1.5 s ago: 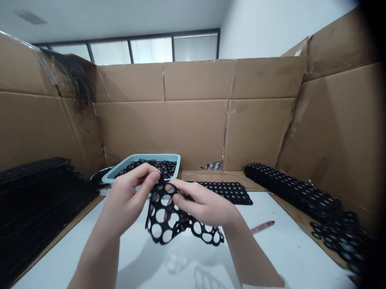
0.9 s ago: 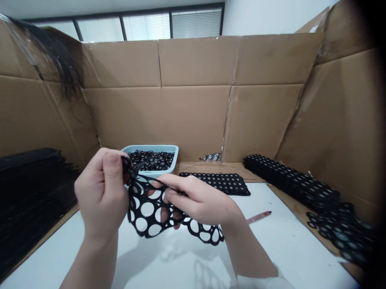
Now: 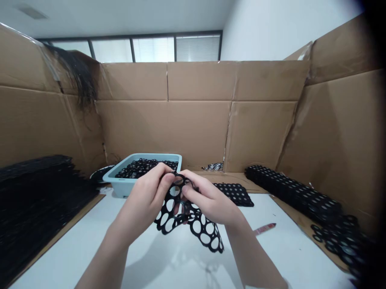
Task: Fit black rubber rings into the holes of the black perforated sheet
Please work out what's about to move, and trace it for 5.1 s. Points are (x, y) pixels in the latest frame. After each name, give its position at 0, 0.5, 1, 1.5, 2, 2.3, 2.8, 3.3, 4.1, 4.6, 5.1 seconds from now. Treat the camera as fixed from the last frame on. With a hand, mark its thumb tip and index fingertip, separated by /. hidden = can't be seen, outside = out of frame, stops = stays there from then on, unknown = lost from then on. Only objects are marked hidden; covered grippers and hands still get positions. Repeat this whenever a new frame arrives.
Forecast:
black perforated rubber sheet: (186, 212) (187, 206) (186, 208) (185, 207) (183, 205) (184, 205) (185, 206) (181, 207) (177, 196) (200, 183) (201, 180)
left hand: (174, 174)/(175, 181) (176, 176)/(173, 187) (175, 179)/(172, 191) (174, 179)/(167, 190) (173, 178)/(167, 188) (173, 178)/(167, 186) (172, 180)/(166, 188) (174, 178)/(170, 185) (156, 158)/(157, 165) (106, 150)/(113, 151) (147, 158)/(147, 160)
right hand: (183, 186)/(171, 184) (182, 183)/(180, 190) (174, 190)/(178, 194) (172, 189)/(176, 195) (172, 188)/(177, 194) (172, 187)/(178, 194) (172, 188)/(176, 194) (174, 188)/(176, 193) (180, 187)/(170, 183) (198, 171)/(193, 169) (202, 163)/(198, 161)

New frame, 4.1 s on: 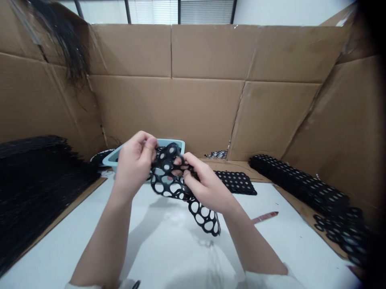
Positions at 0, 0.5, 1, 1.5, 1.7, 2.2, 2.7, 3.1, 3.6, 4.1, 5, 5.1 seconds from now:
black perforated rubber sheet: (182, 185) (208, 172) (210, 168) (220, 168) (218, 172) (228, 174) (230, 164) (221, 188) (205, 184) (212, 190) stops
left hand: (159, 141)/(160, 150) (97, 130)/(107, 131) (148, 143)/(147, 144) (155, 237)/(163, 213) outside (139, 220)/(143, 205) (187, 248)/(197, 237) (198, 151)/(187, 149) (180, 141)/(180, 151) (178, 140)/(179, 146) (202, 152)/(199, 160) (202, 154)/(198, 161)
right hand: (186, 175)/(175, 170) (207, 158)/(201, 155) (212, 149)/(207, 147) (224, 149)/(216, 146) (220, 152)/(213, 149) (229, 154)/(219, 154) (231, 151)/(220, 155) (216, 151)/(207, 151) (199, 162)/(194, 164) (205, 161)/(203, 164) (200, 161)/(196, 158) (201, 161)/(195, 158)

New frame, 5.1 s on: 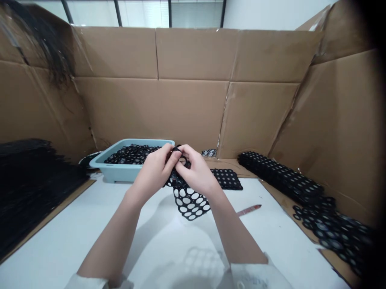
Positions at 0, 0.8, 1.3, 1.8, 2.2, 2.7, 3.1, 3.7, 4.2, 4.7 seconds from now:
black perforated rubber sheet: (186, 187) (188, 186) (185, 186) (190, 192) (189, 191) (185, 194) (187, 195) (183, 190) (193, 185) (192, 178)
black rubber ring: hidden hidden hidden hidden hidden hidden hidden (161, 146) (110, 137) (85, 143)
left hand: (180, 153)/(177, 160) (179, 148)/(173, 160) (170, 140)/(174, 152) (175, 146)/(174, 161) (180, 149)/(182, 156) (178, 150)/(175, 163) (174, 146)/(170, 162) (160, 138)/(155, 157) (115, 129)/(119, 145) (67, 132)/(87, 139)
right hand: (178, 160)/(173, 158) (179, 162)/(175, 161) (173, 157)/(174, 157) (178, 165)/(180, 163) (180, 159)/(182, 157) (175, 165)/(179, 163) (175, 166)/(178, 163) (174, 169)/(178, 169) (179, 167)/(197, 172) (182, 154)/(188, 157)

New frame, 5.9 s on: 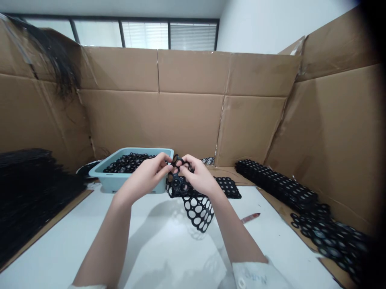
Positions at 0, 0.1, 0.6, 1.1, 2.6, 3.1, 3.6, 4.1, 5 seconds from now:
black perforated rubber sheet: (190, 193) (190, 195) (186, 199) (179, 198) (182, 193) (185, 197) (185, 198) (184, 199) (180, 198)
left hand: (173, 165)/(174, 167) (172, 167)/(173, 169) (173, 171)/(172, 174) (168, 173)/(170, 172) (152, 153)/(152, 153) (170, 162)/(171, 165) (173, 165)/(175, 165) (171, 166)/(176, 169) (172, 163)/(177, 162)
right hand: (181, 166)/(178, 167) (179, 167)/(177, 168) (172, 178)/(175, 177) (170, 176)/(170, 175) (173, 171)/(174, 176) (172, 172)/(171, 176) (174, 172)/(172, 178) (170, 177)/(170, 181) (172, 169)/(172, 174)

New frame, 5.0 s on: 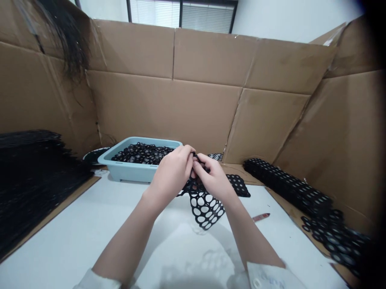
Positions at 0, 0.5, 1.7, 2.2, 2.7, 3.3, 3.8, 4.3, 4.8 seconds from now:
black perforated rubber sheet: (201, 194) (205, 191) (197, 194) (200, 186) (211, 183) (215, 183) (204, 174) (208, 181) (206, 182)
black rubber ring: (195, 156) (188, 147) hidden hidden hidden hidden hidden hidden hidden
left hand: (192, 156)/(197, 155) (190, 149)/(194, 147) (198, 158)/(199, 161) (186, 148)/(189, 152) (154, 130)/(157, 132) (158, 151)/(155, 145) (175, 153)/(176, 149) (191, 172)/(192, 165) (185, 145)/(180, 156)
right hand: (193, 162)/(192, 168) (199, 161)/(197, 168) (189, 169)/(185, 170) (197, 158)/(196, 159) (199, 157)/(206, 155) (208, 153)/(209, 156) (202, 157)/(203, 154) (200, 160)/(198, 158) (203, 158)/(198, 158)

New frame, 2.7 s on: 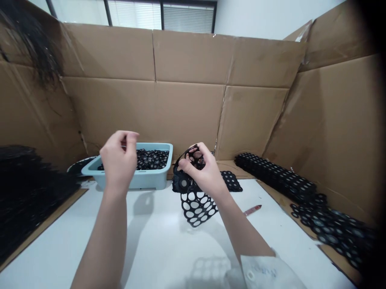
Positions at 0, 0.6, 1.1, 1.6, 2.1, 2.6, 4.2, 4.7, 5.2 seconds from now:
black perforated rubber sheet: (194, 185) (199, 184) (191, 175) (194, 182) (192, 183) (191, 184) (194, 168) (184, 164) (203, 180)
black rubber ring: hidden hidden hidden hidden hidden hidden (155, 150) (139, 140) (137, 145)
left hand: (135, 136)/(139, 137) (147, 156)/(143, 150) (161, 157)/(163, 153) (176, 175)/(178, 168) (168, 148)/(165, 160) (161, 156)/(164, 151) (155, 149)/(160, 148) (139, 137)/(144, 134) unknown
right hand: (180, 160)/(188, 156) (189, 155)/(192, 157) (184, 159)/(187, 156) (185, 162)/(183, 160) (187, 160)/(182, 160) (186, 160)/(181, 159) (192, 159)/(192, 161) (184, 162)/(181, 162) (198, 161)/(196, 162)

